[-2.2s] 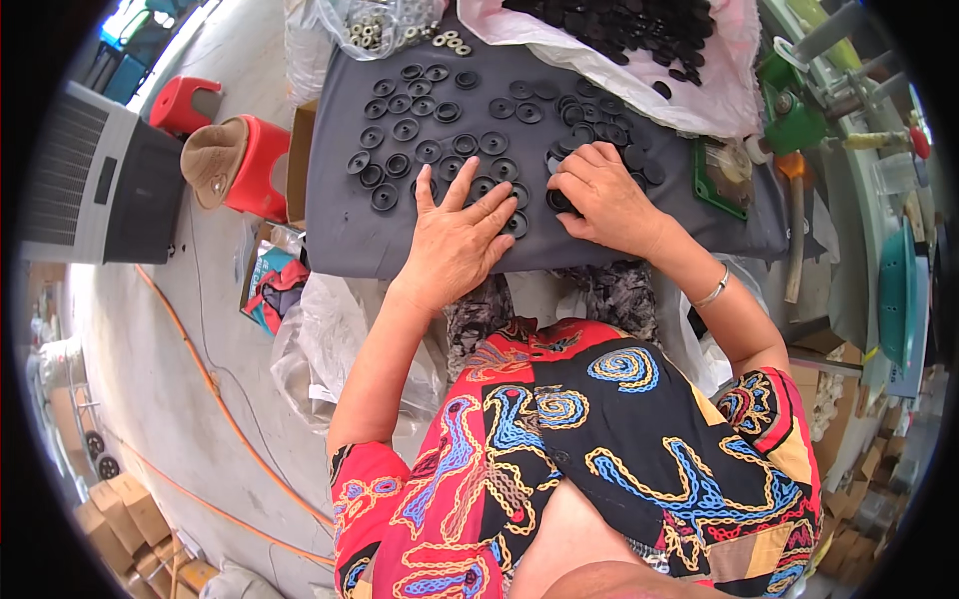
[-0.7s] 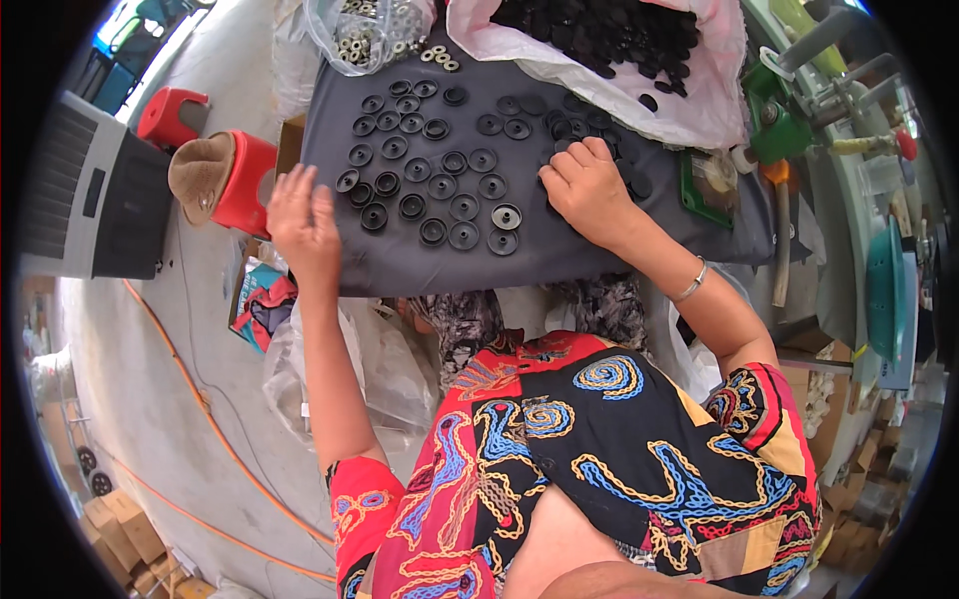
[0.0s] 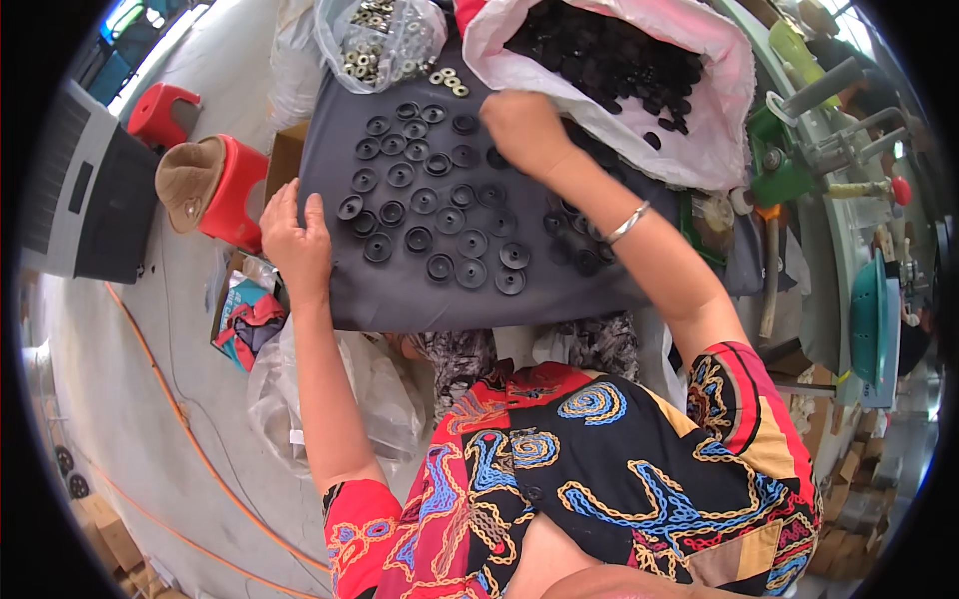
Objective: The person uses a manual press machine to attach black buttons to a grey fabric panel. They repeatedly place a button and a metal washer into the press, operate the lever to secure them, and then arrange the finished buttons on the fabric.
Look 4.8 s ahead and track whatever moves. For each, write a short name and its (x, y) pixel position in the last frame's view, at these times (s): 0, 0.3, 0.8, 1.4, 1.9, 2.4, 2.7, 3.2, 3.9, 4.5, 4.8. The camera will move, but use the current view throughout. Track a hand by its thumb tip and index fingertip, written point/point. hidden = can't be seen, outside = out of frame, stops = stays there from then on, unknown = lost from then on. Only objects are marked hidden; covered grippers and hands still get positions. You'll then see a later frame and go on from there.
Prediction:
right hand: (495, 117)/(498, 116) (533, 136)/(532, 122) (521, 127)/(522, 110) (530, 123)/(533, 115) (563, 177)/(555, 157) (543, 194)/(547, 169) (552, 202)/(550, 186) (582, 214)/(573, 193) (561, 186)/(552, 178) (553, 229)/(550, 217) (530, 258)/(519, 252)

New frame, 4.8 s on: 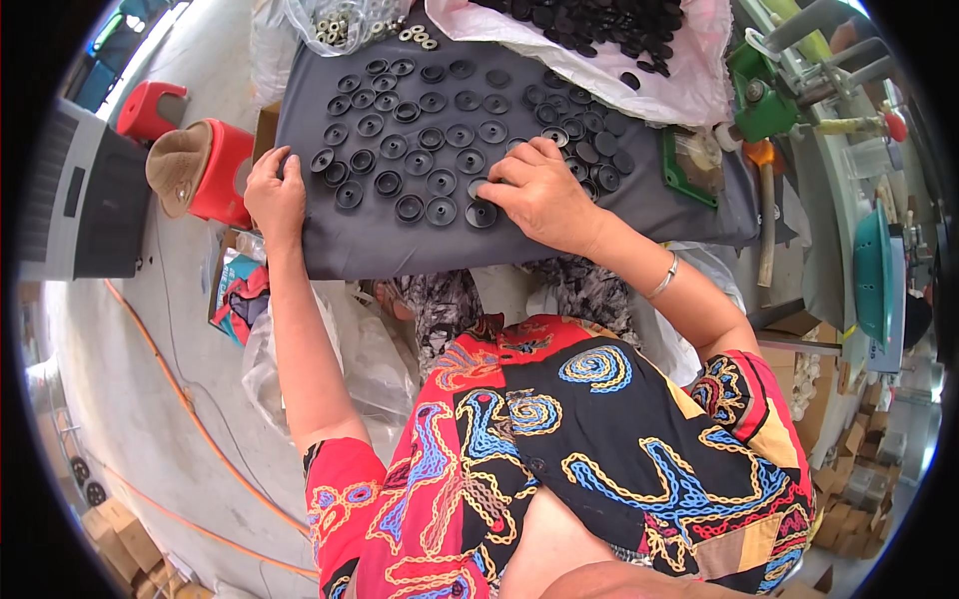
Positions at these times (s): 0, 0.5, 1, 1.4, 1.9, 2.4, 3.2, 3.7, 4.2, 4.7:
left hand: (291, 157)/(285, 147) (290, 157)/(285, 148) (286, 161)/(281, 152) (288, 159)/(283, 150) (288, 158)/(283, 150) (287, 159)/(282, 150) (542, 219)/(553, 185) (541, 216)/(548, 189) (563, 193)/(578, 168) (559, 172)/(571, 154)
right hand: (502, 198)/(490, 192) (525, 176)/(514, 164) (543, 209)/(531, 193) (551, 199)/(538, 187) (558, 157)/(541, 144) (562, 189)/(565, 165) (588, 223)/(598, 198) (595, 203)/(583, 185) (615, 202)/(614, 195) (612, 182)/(618, 171)

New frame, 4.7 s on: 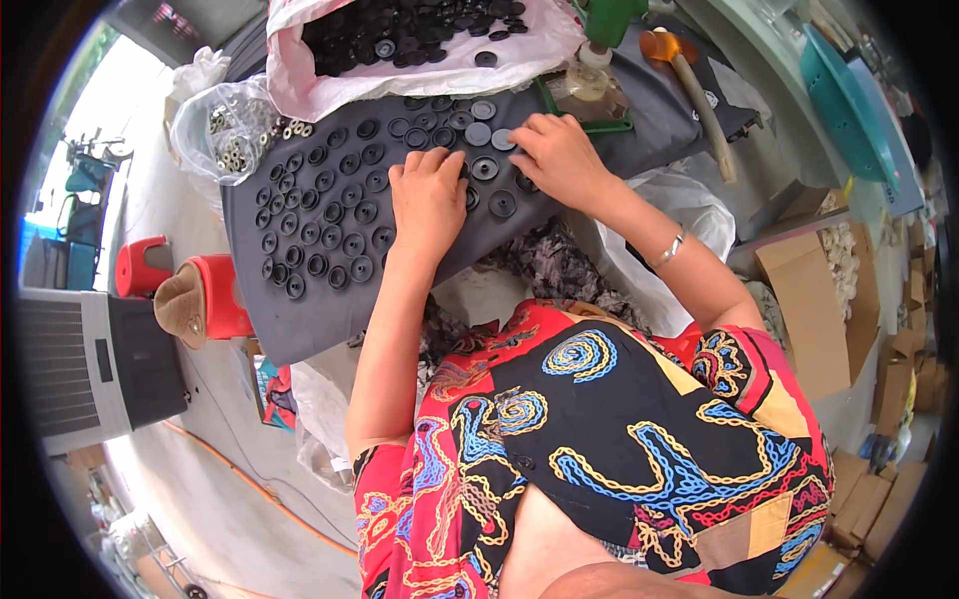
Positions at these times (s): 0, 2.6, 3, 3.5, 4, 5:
left hand: (461, 181)/(462, 158) (223, 285)/(218, 284) (225, 279)/(221, 278) (231, 276)/(224, 271) stops
right hand: (518, 162)/(518, 148) (553, 172)/(554, 166) (506, 145)/(503, 124) (497, 133)/(489, 112) (517, 124)/(519, 115) (465, 132)/(461, 129)

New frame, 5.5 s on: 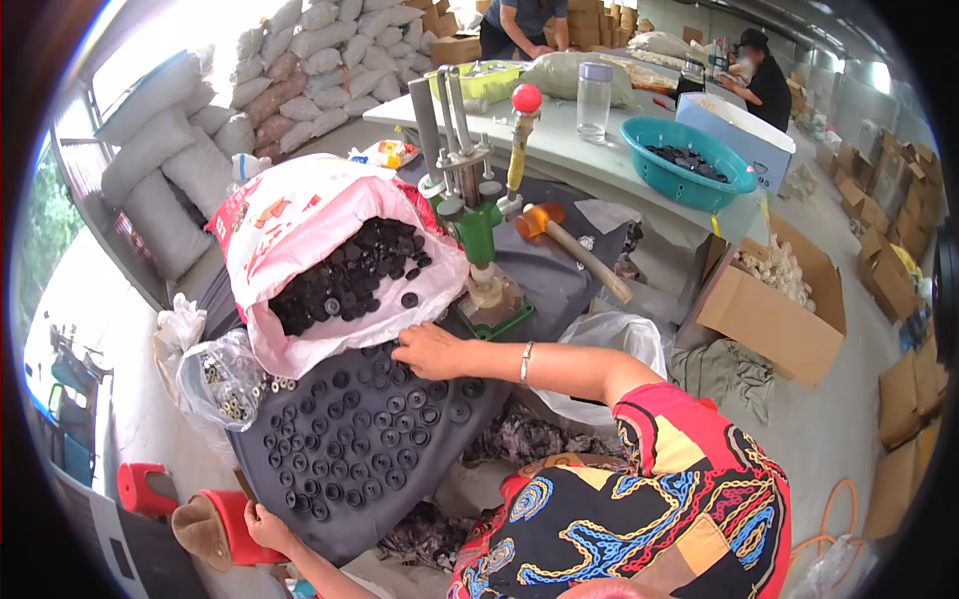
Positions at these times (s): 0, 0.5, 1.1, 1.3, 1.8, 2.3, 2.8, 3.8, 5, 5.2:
white and pink woven sack of black buttons: (339, 262) (339, 262) (339, 262) (339, 262) (339, 262) (339, 262) (339, 262) (339, 262) (342, 293) (347, 286)
right hand: (413, 366)/(406, 363) (434, 375)/(419, 360) (415, 377)/(408, 370) (407, 382)/(407, 379) (406, 381)/(405, 379) (406, 384)/(408, 381) (418, 374)/(403, 373) (374, 372)/(376, 366) (369, 324)/(369, 324) (384, 323)/(376, 324)

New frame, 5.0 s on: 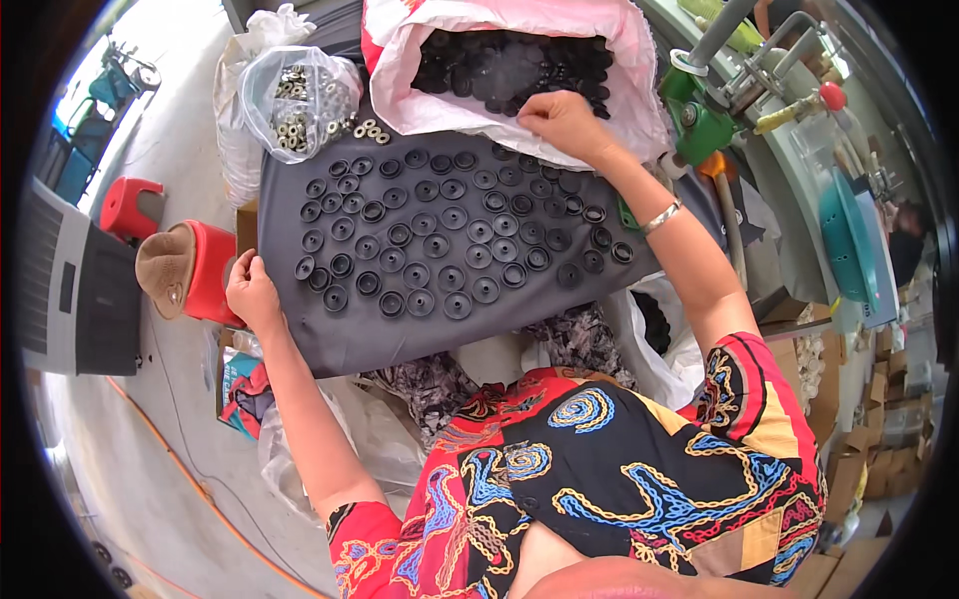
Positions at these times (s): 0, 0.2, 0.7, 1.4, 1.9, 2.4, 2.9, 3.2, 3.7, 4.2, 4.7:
right hand: (523, 121)/(519, 120) (530, 131)/(517, 126) (540, 160)/(528, 146) (559, 182)/(562, 161) (579, 182)/(578, 173) (567, 127)/(572, 118) (529, 109)/(525, 102) (403, 141)/(400, 142) (386, 133)/(386, 129) (324, 182)/(318, 177) (321, 175)/(321, 171)

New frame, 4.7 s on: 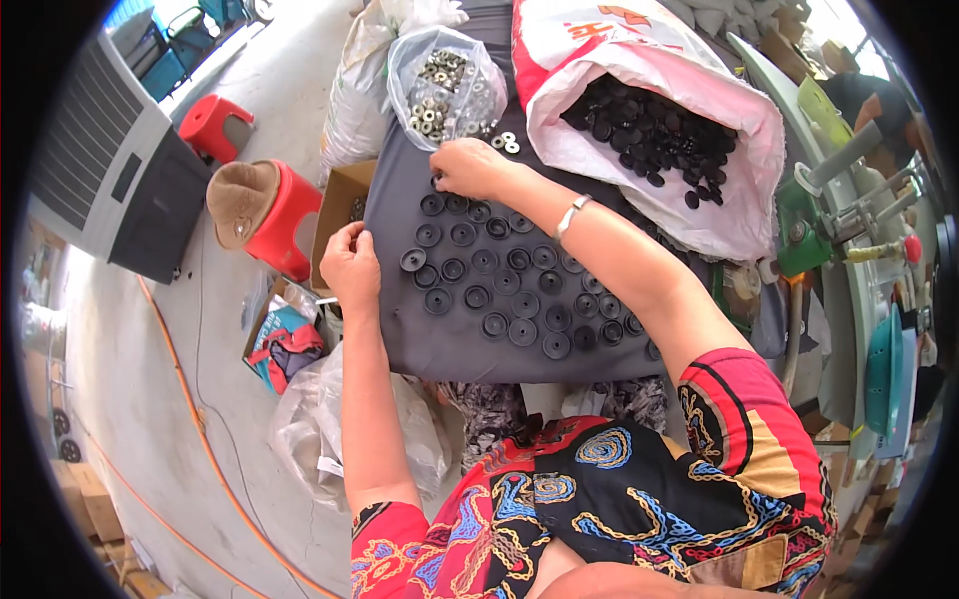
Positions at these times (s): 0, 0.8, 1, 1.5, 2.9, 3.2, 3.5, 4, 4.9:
small metal washer: hidden (509, 136) (493, 162) (492, 170) hidden hidden (499, 171) (499, 171) hidden
small metal washer: hidden hidden hidden hidden (508, 136) (508, 136) (506, 133) (487, 154) (450, 198)
right hand: (447, 175)/(446, 171) (508, 146)/(507, 137) (496, 168)/(490, 156) (495, 175)/(491, 167) (486, 187)/(484, 174) (482, 189)/(481, 176) (509, 136)/(506, 137) (514, 133)/(513, 130) (462, 194)/(463, 190)

